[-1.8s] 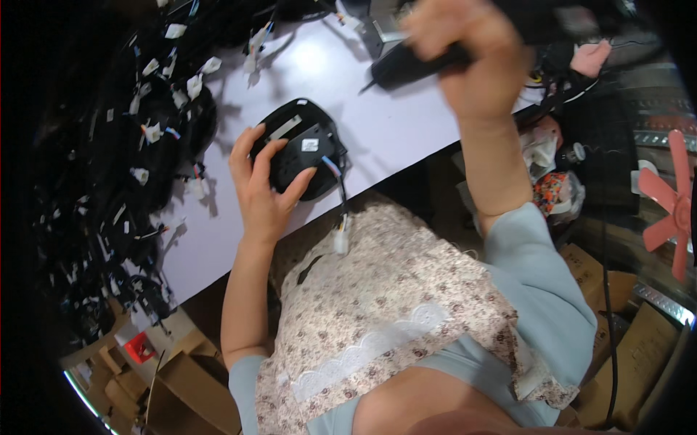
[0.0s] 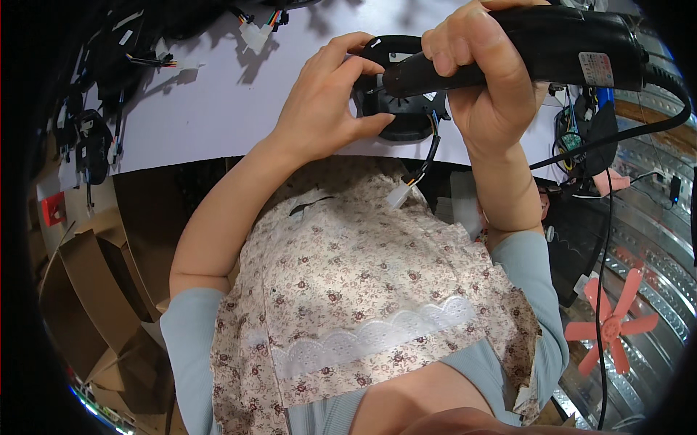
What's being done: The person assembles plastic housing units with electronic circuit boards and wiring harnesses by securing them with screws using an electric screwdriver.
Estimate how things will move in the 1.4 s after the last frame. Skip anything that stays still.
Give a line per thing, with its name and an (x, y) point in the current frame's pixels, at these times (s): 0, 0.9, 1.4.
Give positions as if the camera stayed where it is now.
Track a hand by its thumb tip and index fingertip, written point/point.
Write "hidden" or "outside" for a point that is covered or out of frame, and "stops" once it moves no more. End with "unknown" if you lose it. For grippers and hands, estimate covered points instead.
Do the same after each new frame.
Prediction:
black plastic housing with wiring harness: (401, 100) (391, 97) (202, 171)
black electric screwdriver: (523, 48) (499, 35) (576, 96)
left hand: (380, 118)/(374, 72) (380, 113)/(374, 70) (221, 201)/(184, 191)
right hand: (471, 21)/(496, 2) (393, 37)/(425, 10) (637, 129)/(640, 112)

